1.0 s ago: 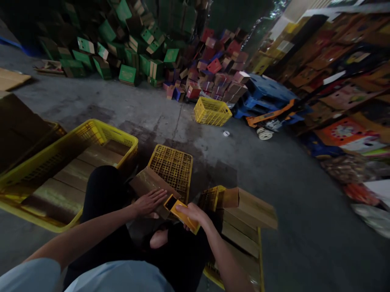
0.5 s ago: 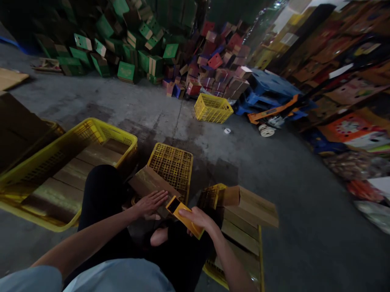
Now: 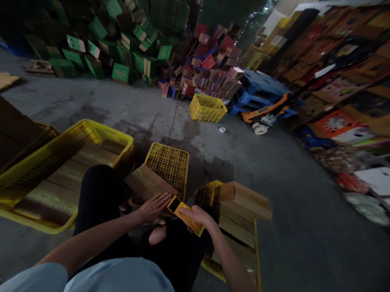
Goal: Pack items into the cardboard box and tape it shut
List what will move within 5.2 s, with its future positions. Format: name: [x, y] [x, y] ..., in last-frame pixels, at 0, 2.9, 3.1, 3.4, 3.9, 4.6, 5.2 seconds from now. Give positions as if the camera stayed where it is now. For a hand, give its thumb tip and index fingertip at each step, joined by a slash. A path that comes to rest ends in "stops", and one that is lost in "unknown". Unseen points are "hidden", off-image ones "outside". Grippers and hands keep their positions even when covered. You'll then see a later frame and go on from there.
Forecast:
small brown cardboard box: [150, 187] hidden [162, 202] [159, 207] [155, 207] [150, 202] [156, 202]
orange tape dispenser: [186, 216] [203, 226] [199, 219] [184, 209] [176, 195] [174, 198] [182, 201]
right hand: [182, 209]/[186, 221] [196, 222]/[208, 235] [191, 215]/[201, 228] [178, 204]/[185, 216] [167, 191]/[177, 200] [169, 194]/[175, 203] [177, 196]/[187, 205]

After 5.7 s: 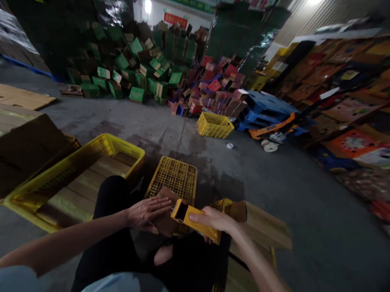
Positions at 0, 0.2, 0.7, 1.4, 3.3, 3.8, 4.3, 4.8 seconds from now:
small brown cardboard box: [167, 213] [168, 212] [169, 211] [169, 212] [170, 213] [165, 224] [169, 226] [168, 223]
orange tape dispenser: [196, 221] [197, 224] [198, 226] [205, 235] [207, 231] [177, 219] [176, 219] [186, 225]
right hand: [192, 217]/[199, 230] [193, 218]/[201, 231] [193, 219]/[201, 234] [200, 228]/[206, 244] [200, 222]/[205, 233] [173, 214]/[179, 226] [172, 216]/[177, 224] [181, 220]/[188, 229]

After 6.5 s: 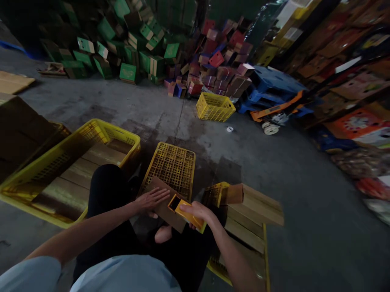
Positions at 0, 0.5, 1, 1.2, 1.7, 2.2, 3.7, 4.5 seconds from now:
small brown cardboard box: [166, 204] [167, 204] [168, 204] [163, 197] [159, 193] [159, 193] [156, 187] [156, 186]
orange tape dispenser: [187, 213] [198, 224] [195, 224] [189, 217] [187, 215] [191, 219] stops
left hand: [158, 215]/[169, 195] [160, 218]/[169, 196] [159, 216]/[170, 195] [154, 208]/[165, 189] [165, 214]/[174, 199] [164, 216]/[173, 198] [164, 218]/[173, 195] [169, 224]/[177, 200]
right hand: [181, 206]/[186, 218] [191, 215]/[197, 229] [190, 216]/[195, 228] [184, 209]/[189, 223] [182, 207]/[186, 221] [186, 212]/[191, 224] stops

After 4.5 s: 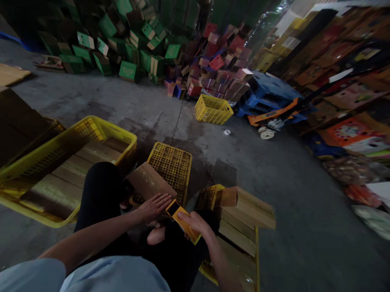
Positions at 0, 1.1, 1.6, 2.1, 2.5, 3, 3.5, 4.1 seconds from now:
small brown cardboard box: [151, 186] [155, 190] [157, 197] [159, 206] [152, 205] [156, 204] [154, 200] [154, 198]
orange tape dispenser: [183, 221] [184, 221] [192, 225] [190, 224] [177, 212] [181, 219] [183, 218] [185, 220]
left hand: [162, 225]/[172, 201] [147, 174]/[143, 164] unknown
right hand: [180, 213]/[183, 226] [178, 212]/[182, 223] [186, 218]/[192, 232] [183, 220]/[195, 231] [172, 207]/[178, 218] [178, 215]/[183, 227] [179, 212]/[184, 225] [183, 215]/[186, 227]

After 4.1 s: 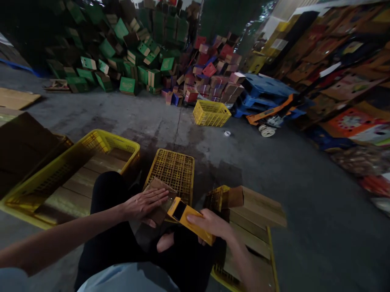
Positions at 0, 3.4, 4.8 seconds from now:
orange tape dispenser: [191, 221] [182, 177] [182, 177]
left hand: [156, 225]/[169, 198] [163, 221]/[173, 191] [152, 201]/[160, 189]
right hand: [189, 216]/[193, 228] [184, 183]/[183, 178] [149, 210]/[156, 193]

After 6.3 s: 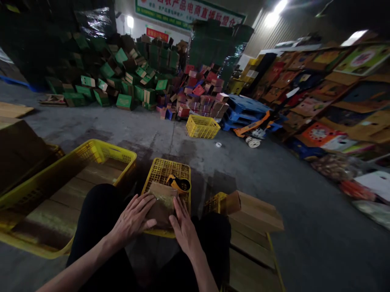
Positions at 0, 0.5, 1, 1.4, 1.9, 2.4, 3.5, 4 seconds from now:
left hand: [155, 221]/[158, 197] [158, 228]/[164, 198] [155, 222]/[157, 204] [162, 238]/[167, 216] [159, 225]/[160, 199] [155, 219]/[160, 203] [159, 224]/[154, 190] [153, 224]/[161, 210]
right hand: [172, 215]/[176, 197] [158, 224]/[158, 205] [166, 219]/[171, 201] [148, 209]/[151, 194] [161, 217]/[168, 197] [163, 226]/[162, 212] [165, 212]/[169, 196] [161, 233]/[162, 211]

